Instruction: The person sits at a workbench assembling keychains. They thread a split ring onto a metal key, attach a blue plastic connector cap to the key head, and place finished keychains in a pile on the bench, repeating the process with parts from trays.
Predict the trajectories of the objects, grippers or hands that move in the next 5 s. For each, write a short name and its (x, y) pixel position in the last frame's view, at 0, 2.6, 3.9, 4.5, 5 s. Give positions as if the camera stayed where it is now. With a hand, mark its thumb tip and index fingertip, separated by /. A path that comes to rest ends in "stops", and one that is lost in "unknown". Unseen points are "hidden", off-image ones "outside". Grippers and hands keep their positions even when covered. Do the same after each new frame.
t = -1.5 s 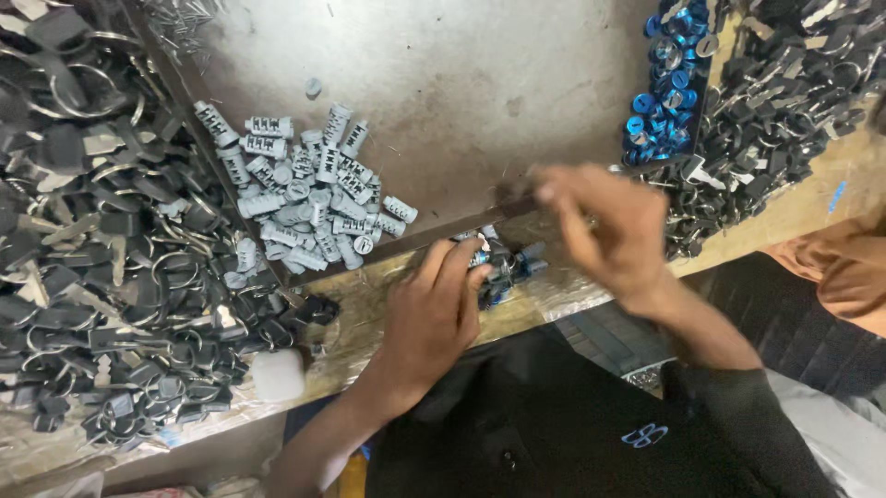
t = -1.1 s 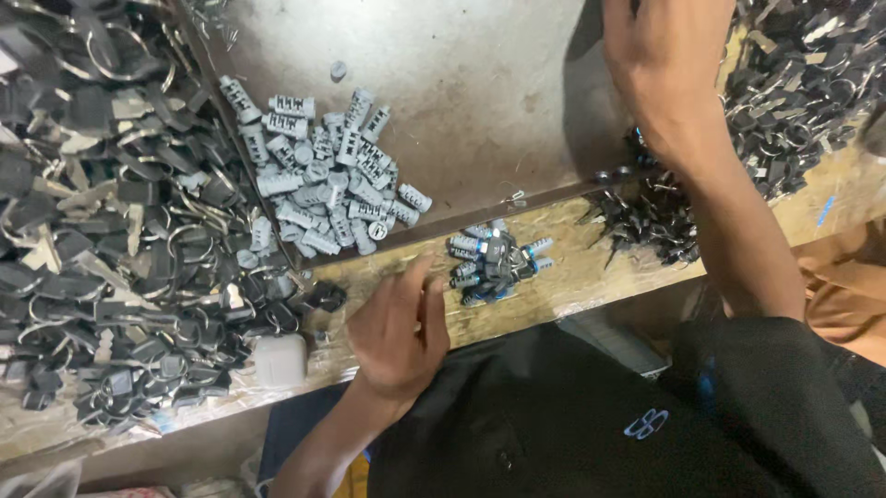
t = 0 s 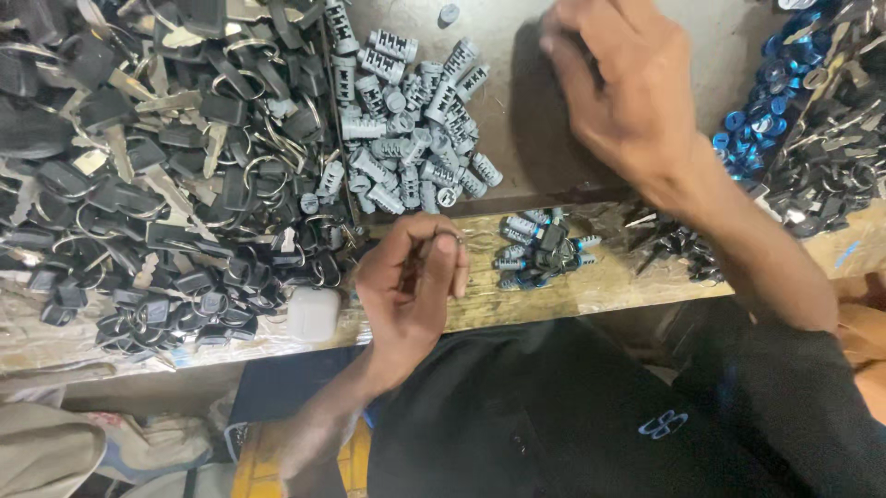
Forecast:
small metal lock shutter: hidden hidden (539, 305) (552, 320) (556, 315)
left hand: (451, 239)/(460, 241) (502, 265)/(505, 269) (520, 302)/(533, 298) (531, 314)/(543, 311) (535, 309)/(549, 308)
right hand: (552, 59)/(549, 51) (615, 149)/(626, 145) (544, 311)/(560, 317) (559, 323)/(573, 327) (557, 327)/(574, 324)

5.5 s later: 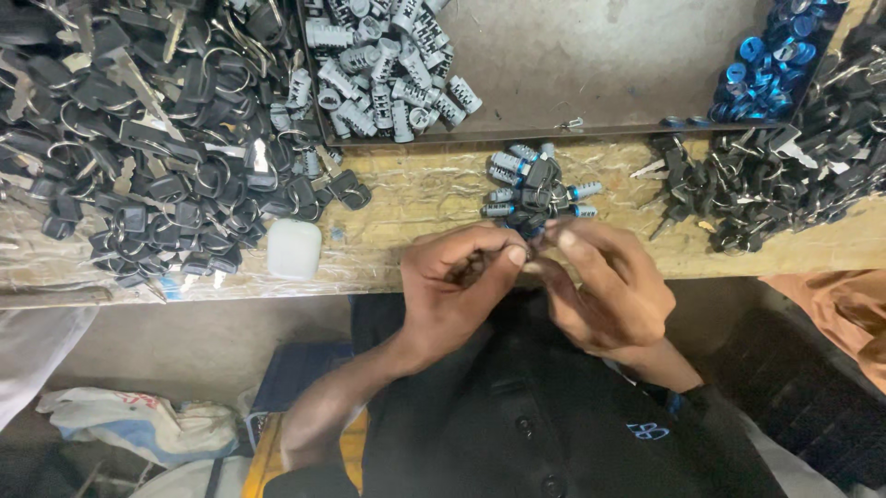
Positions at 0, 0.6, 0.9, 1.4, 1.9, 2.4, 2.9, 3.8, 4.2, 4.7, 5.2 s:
bunch of keys with blue-capped lock cylinders: (537, 190) (537, 190) (537, 190) (537, 190) (537, 190) (537, 190) (537, 190) (537, 190) (537, 190) (537, 190) (543, 207)
grey lock cylinder: (464, 94) (464, 94) (460, 101) (562, 217) (549, 260) (544, 246) (511, 236) (515, 251) (504, 321) (471, 254) (488, 213)
blue lock cap: hidden hidden hidden hidden hidden hidden hidden (633, 109) (507, 302) (476, 252) (495, 216)
small metal lock shutter: (532, 253) (487, 220) (469, 215) (521, 224) (533, 248) hidden hidden hidden hidden hidden hidden
left hand: (518, 252)/(521, 251) (482, 231)/(489, 218) (463, 217)/(467, 222) (505, 219)/(520, 233) (526, 251)/(531, 259) (529, 243)/(519, 245) (501, 239)/(498, 229) (494, 260)/(504, 248) (505, 310)/(501, 286) (479, 249)/(483, 241) (495, 213)/(500, 203)
right hand: (544, 259)/(549, 233) (514, 240)/(498, 215) (490, 131)/(484, 88) (557, 206)/(565, 179) (553, 260)/(556, 238) (558, 258)/(548, 230) (564, 226)/(578, 200) (639, 139)/(638, 121) (519, 345)/(526, 300) (521, 269)/(531, 244) (585, 225)/(588, 209)

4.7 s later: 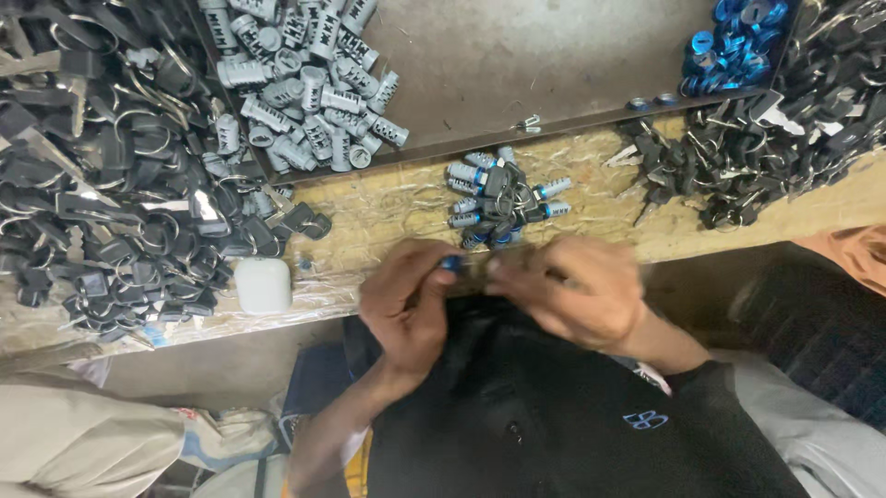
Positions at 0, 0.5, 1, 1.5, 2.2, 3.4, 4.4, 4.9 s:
bunch of keys with blue-capped lock cylinders: (503, 198) (515, 208) (501, 243) (491, 241) hidden hidden hidden hidden
grey lock cylinder: (443, 268) (457, 226) (448, 250) hidden hidden hidden hidden hidden
blue lock cap: (451, 263) (465, 223) (457, 249) hidden hidden hidden hidden hidden
left hand: (453, 260)/(458, 249) (465, 222)/(470, 209) (457, 248)/(461, 229) (470, 253)/(482, 230) (401, 206)/(417, 212) (465, 210)/(470, 219) (467, 204)/(456, 200) (458, 201)/(454, 200)
right hand: (501, 274)/(503, 252) (562, 221)/(560, 207) (520, 270)/(514, 245) (521, 256)/(502, 231) outside outside outside outside

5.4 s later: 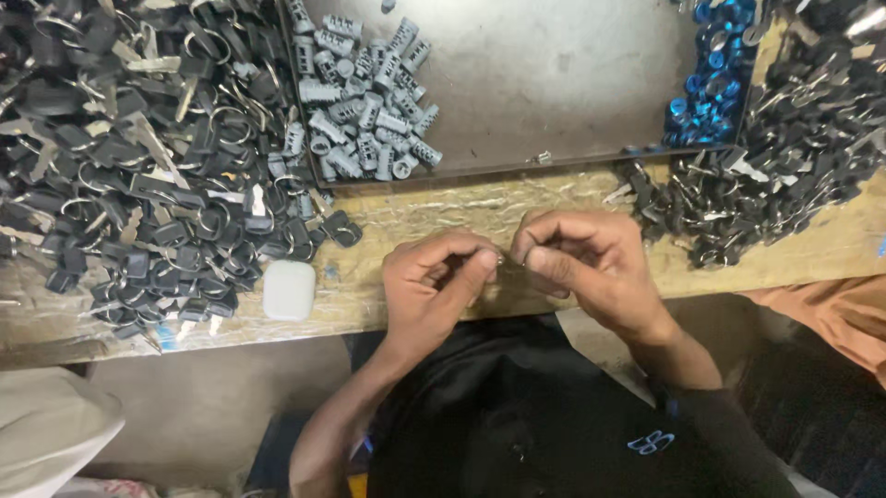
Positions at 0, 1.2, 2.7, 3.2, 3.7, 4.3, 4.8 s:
small metal lock shutter: (500, 257) hidden hidden (480, 236) (507, 274) (483, 266) (476, 250)
left hand: (487, 257)/(492, 256) (490, 260)/(485, 262) (476, 240)/(476, 240) (474, 239)/(481, 240) (493, 275)/(505, 273) (472, 268)/(483, 266) (476, 259)/(481, 253)

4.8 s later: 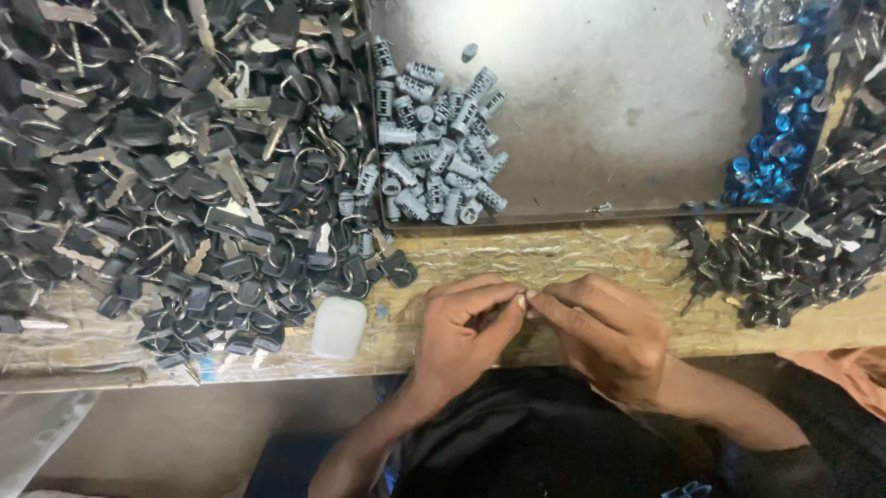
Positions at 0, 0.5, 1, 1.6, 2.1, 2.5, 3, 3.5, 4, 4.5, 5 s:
grey lock cylinder: (491, 104) (476, 91) (571, 287) (568, 307) (562, 321) (549, 318) (517, 303) (524, 316) (521, 320) (521, 316) (527, 396)
blue lock cap: hidden hidden hidden hidden hidden hidden hidden hidden hidden (585, 279) (529, 378)
small metal lock shutter: (526, 296) (532, 292) (542, 295) (552, 297) hidden hidden hidden hidden hidden hidden hidden
left hand: (523, 304)/(528, 298) (525, 292)/(527, 295) (527, 293)/(540, 307) (543, 296)/(545, 304) (546, 314)/(536, 317) (545, 314)/(539, 305) (512, 301)/(513, 289) (512, 314)/(517, 298) (513, 320)/(516, 306) (510, 313)/(518, 306) (512, 371)/(513, 341)
right hand: (558, 313)/(535, 292) (502, 81)/(490, 60) (581, 278)/(582, 257) (580, 303)/(575, 287) (575, 319)/(570, 303) (557, 325)/(557, 306) (732, 195)/(733, 195) (774, 165)/(777, 163) (742, 183)/(747, 173) (608, 286)/(616, 264) (535, 414)/(558, 367)

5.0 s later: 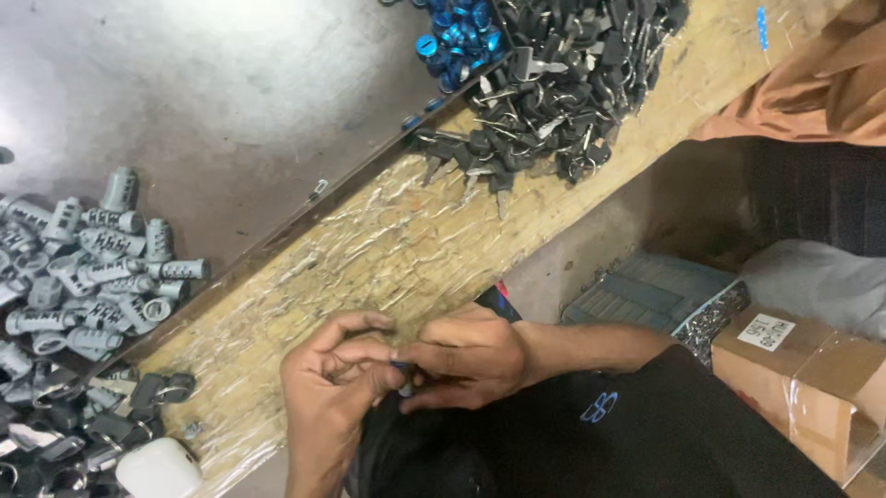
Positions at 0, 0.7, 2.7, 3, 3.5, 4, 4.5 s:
grey lock cylinder: (406, 385) (350, 324) (338, 307) (337, 307) (343, 311) (347, 313) (352, 312)
blue lock cap: (401, 365) (355, 317) (341, 298) (340, 299) (346, 303) (353, 305) (359, 304)
bunch of black-headed keys: hidden hidden hidden (548, 102) (521, 143) (606, 109) (450, 183)
left hand: (395, 361)/(384, 331) (354, 310)/(351, 302) (344, 294)/(342, 283) (343, 296)/(341, 285) (348, 299)/(346, 287) (354, 300)/(351, 288) (359, 303)/(353, 286)
right hand: (412, 402)/(398, 350) (554, 175)/(612, 113) unknown

